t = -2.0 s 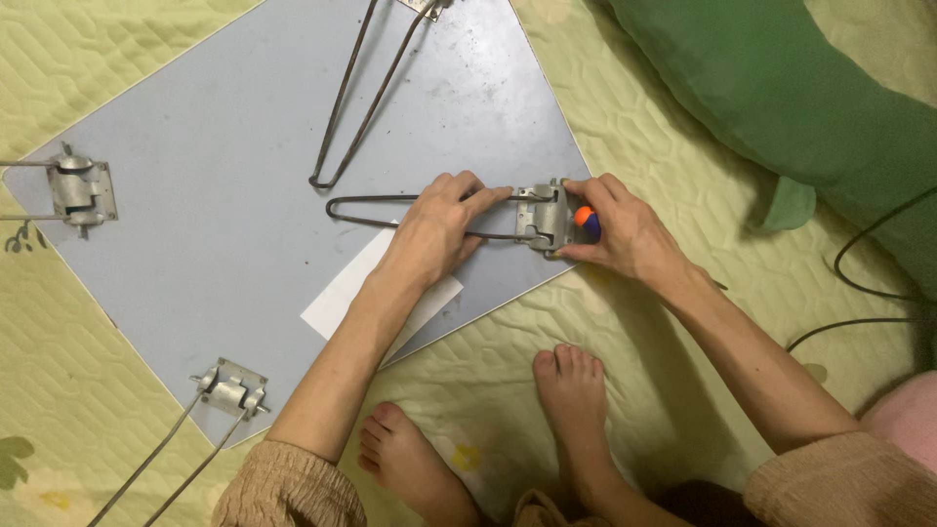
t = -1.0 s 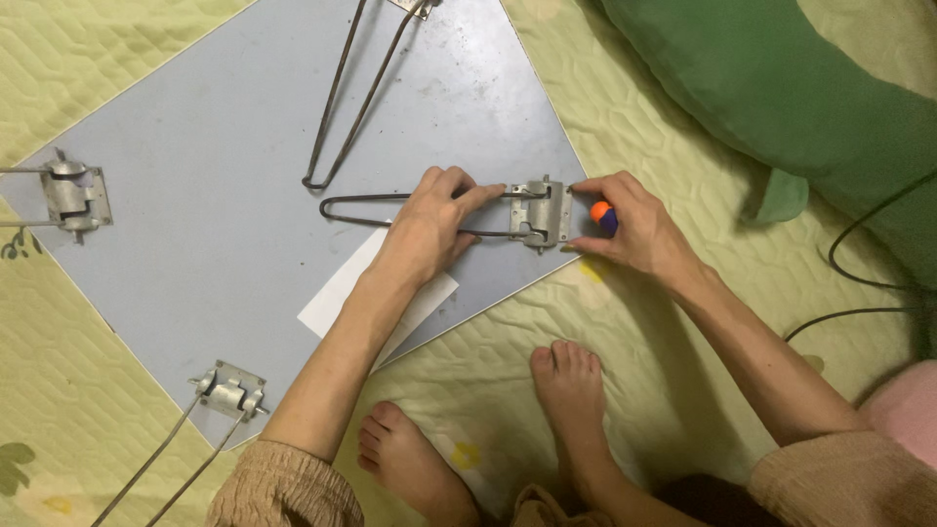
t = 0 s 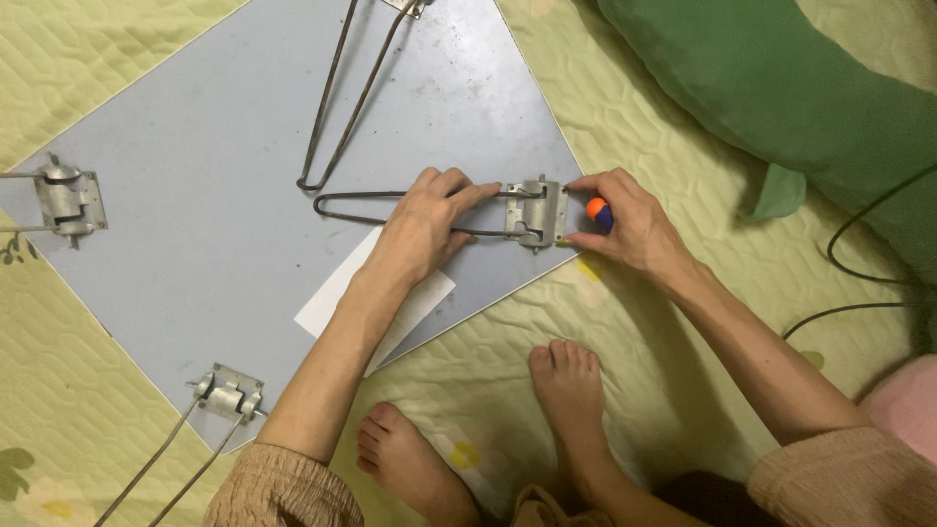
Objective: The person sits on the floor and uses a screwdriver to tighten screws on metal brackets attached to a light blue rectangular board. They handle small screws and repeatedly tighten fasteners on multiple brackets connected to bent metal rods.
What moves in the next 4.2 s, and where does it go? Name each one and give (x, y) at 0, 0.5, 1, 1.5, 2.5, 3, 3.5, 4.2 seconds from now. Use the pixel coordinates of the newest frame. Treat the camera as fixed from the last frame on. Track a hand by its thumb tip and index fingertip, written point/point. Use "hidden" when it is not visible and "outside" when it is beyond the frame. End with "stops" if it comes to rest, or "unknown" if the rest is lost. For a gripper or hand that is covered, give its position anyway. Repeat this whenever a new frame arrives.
orange and blue screwdriver: (599, 211) (599, 212) (600, 211) (600, 211) (601, 211) (602, 210) (602, 210) (645, 202)
left hand: (461, 245)/(495, 185) (464, 244)/(495, 185) (462, 244)/(496, 186) (464, 244)/(496, 183) (469, 248)/(497, 185) (469, 245)/(496, 185) (469, 247)/(496, 183) (353, 249)/(344, 241)
right hand: (570, 242)/(574, 187) (570, 241)/(574, 188) (570, 242)/(575, 188) (571, 240)/(575, 187) (570, 243)/(573, 188) (570, 242)/(574, 188) (572, 241)/(574, 189) (675, 112)/(664, 146)

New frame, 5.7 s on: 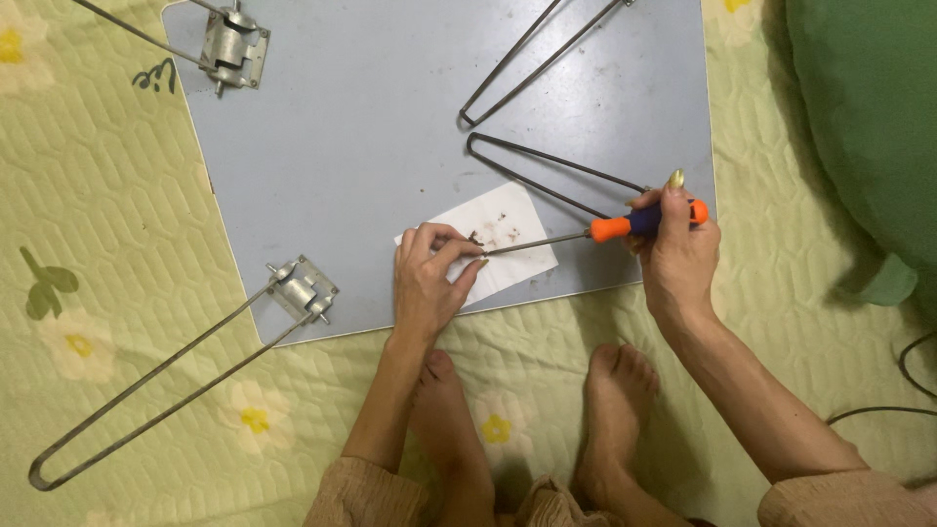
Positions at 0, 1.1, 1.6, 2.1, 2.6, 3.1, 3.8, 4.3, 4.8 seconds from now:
orange and blue screwdriver: (606, 228) (606, 228) (620, 225) (604, 239) (695, 212) (831, 224) (807, 217) (786, 226) (788, 208)
small dark screw: (482, 255) (479, 254) (483, 243) (485, 249) (534, 228) (700, 209) (697, 210) hidden hidden
left hand: (481, 264)/(477, 253) (478, 261)/(476, 250) (481, 248)/(477, 242) (483, 255)/(482, 248) (511, 256)/(499, 214) (572, 266)/(573, 229) (593, 269)/(597, 235) (785, 233)/(789, 190) (754, 232)/(807, 192)
right hand: (680, 181)/(643, 209) (682, 179)/(641, 208) (710, 185)/(665, 204) (636, 233)/(645, 208) (769, 179)/(772, 184) (907, 203)/(919, 213) (833, 190)/(880, 195) (795, 247)/(830, 194) (839, 241)/(857, 202)

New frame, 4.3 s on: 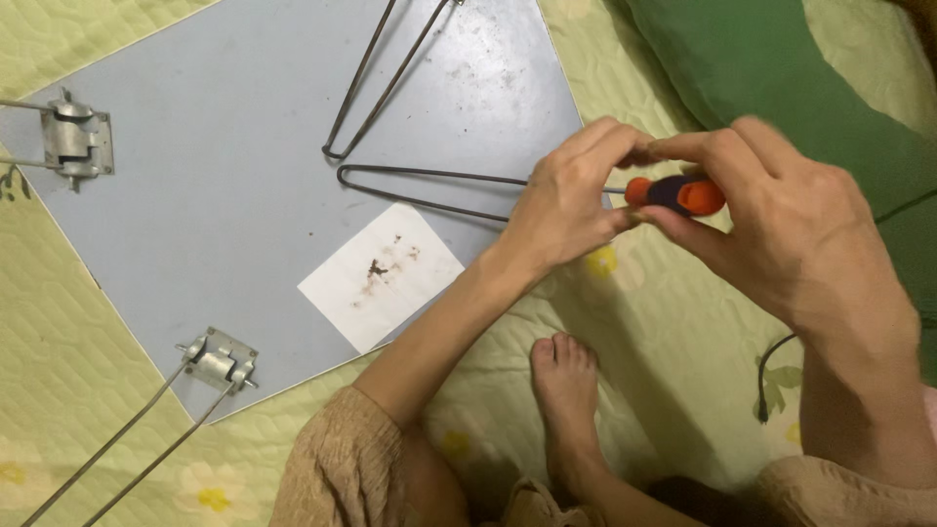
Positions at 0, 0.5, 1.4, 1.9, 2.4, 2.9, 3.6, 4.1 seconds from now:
orange and blue screwdriver: (650, 192) (644, 176) (646, 173) (642, 173) (648, 172) (653, 183) (651, 173) (675, 152)
left hand: (656, 197)/(647, 157) (631, 201)/(664, 154) (654, 198)/(630, 164) (657, 205)/(636, 162) (668, 213)/(665, 164) (656, 202)/(653, 174) (396, 181)/(392, 171) (385, 275)/(377, 265)
right hand: (659, 211)/(674, 155) (683, 203)/(685, 164) (668, 184)/(723, 156) (655, 172)/(730, 165) (684, 183)/(700, 145) (677, 206)/(673, 145) (668, 174)/(703, 139) (724, 143)/(730, 125)

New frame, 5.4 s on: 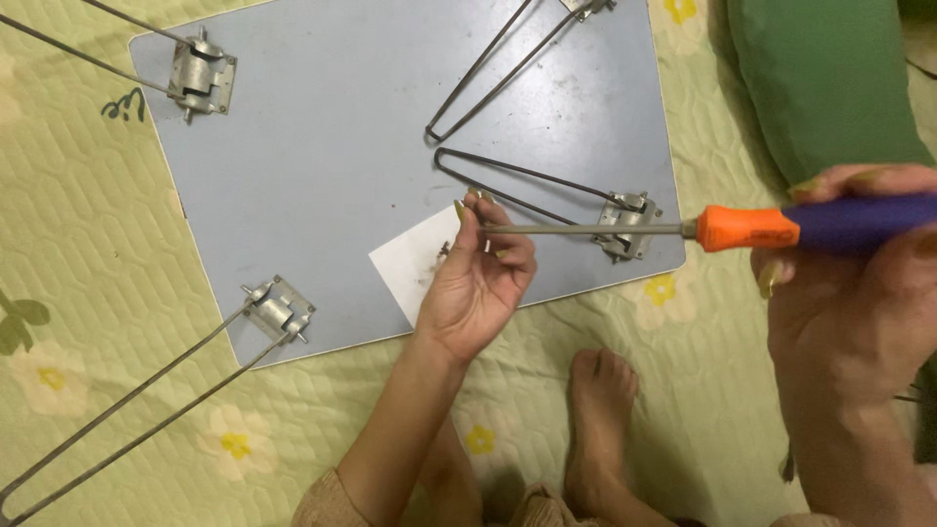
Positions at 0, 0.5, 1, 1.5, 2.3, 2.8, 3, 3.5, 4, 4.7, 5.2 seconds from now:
orange and blue screwdriver: (739, 228) (744, 236) (717, 256) (835, 249) (750, 263) (748, 263) (748, 265) (743, 263) (723, 249) (718, 261) (731, 248)
folding hairpin leg with metal bracket: (564, 203) (564, 203) (564, 203) (564, 203) (564, 205) (564, 203) (565, 204) (567, 202) (586, 191) stops
small dark screw: (479, 227) (467, 212) (462, 209) (591, 213) (650, 251) (647, 252) (647, 254) (645, 253) (651, 251) hidden hidden
left hand: (461, 209)/(473, 199) (456, 220)/(475, 210) (452, 218)/(471, 211) (492, 218)/(531, 220) (577, 244)/(612, 191) (565, 229)/(603, 195) (566, 238)/(603, 195) (565, 243)/(603, 198) (631, 270)/(650, 194) (717, 281)/(741, 243) (725, 263)/(722, 235)
right hand: (870, 249)/(818, 227) (878, 291)/(828, 248) (885, 317)/(836, 259) (887, 302)/(853, 275) (803, 253)/(808, 249) (804, 252)/(810, 244) (805, 254)/(808, 248) (803, 250)/(805, 242) (740, 261)/(763, 213) (750, 302)/(749, 241) (740, 263)/(793, 239)

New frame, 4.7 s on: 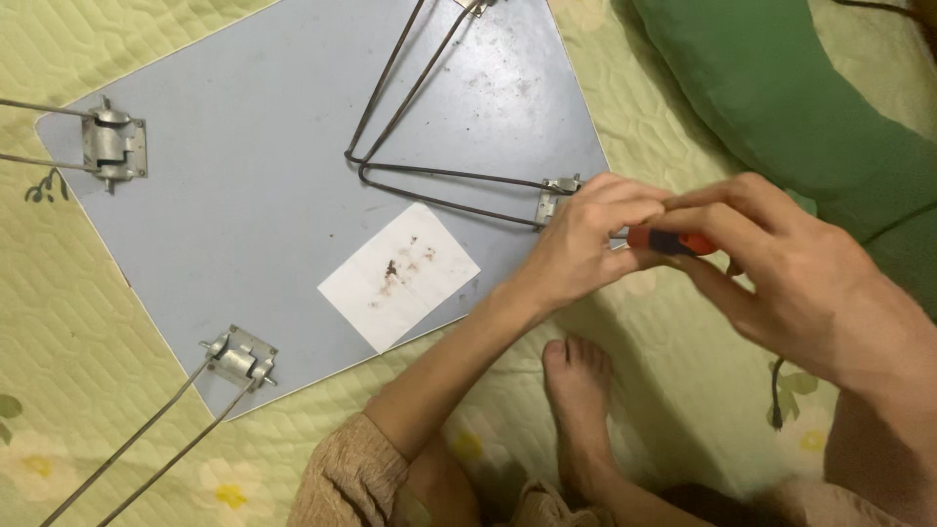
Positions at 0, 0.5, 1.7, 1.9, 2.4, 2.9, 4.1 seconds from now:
orange and blue screwdriver: (647, 237) (662, 220) (655, 233) (661, 228) (670, 232) stops
left hand: (656, 255)/(671, 214) (662, 234)/(653, 208) (661, 261)/(651, 227) (664, 245)/(661, 218) (672, 251)/(675, 217) (663, 263)/(670, 227) (670, 255)/(692, 233)
right hand: (679, 276)/(666, 216) (671, 235)/(718, 203) (670, 239)/(737, 253) (697, 259)/(720, 221) (716, 254)/(780, 253) (716, 271)/(741, 245) (689, 270)/(745, 252)

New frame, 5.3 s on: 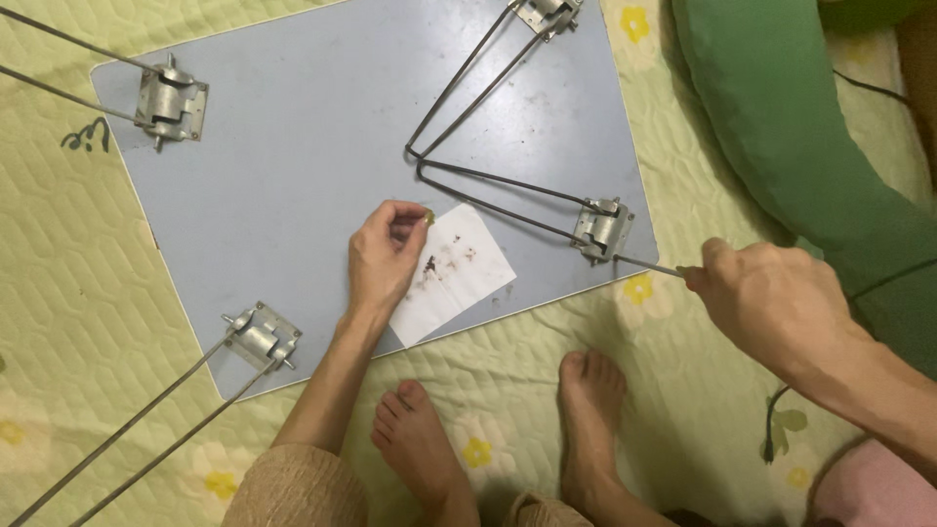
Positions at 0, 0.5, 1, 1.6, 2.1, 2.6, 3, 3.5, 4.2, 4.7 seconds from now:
orange and blue screwdriver: (679, 272) (686, 256) (566, 268) (573, 270) (572, 280) (568, 277) (572, 282) (580, 280) (717, 233) (734, 218)
small dark screw: hidden hidden hidden (433, 239) (424, 239) (432, 241) (445, 256) (453, 248) (591, 189) (602, 164)
left hand: (424, 220)/(420, 212) (418, 251)/(413, 245) (437, 272)/(430, 260) (422, 247)/(427, 237) (396, 236)/(406, 226) (413, 247)/(419, 215) (431, 262)/(435, 223) (440, 250)/(441, 207) (520, 240)/(519, 232) (506, 209)/(536, 193)
right hand: (690, 278)/(727, 282) (687, 264)/(736, 275) (583, 269)/(584, 277) (600, 275)/(591, 266) (602, 287)/(597, 265) (592, 286)/(595, 261) (591, 301)/(602, 267) (602, 300)/(611, 271) (739, 249)/(756, 219) (770, 246)/(789, 218)

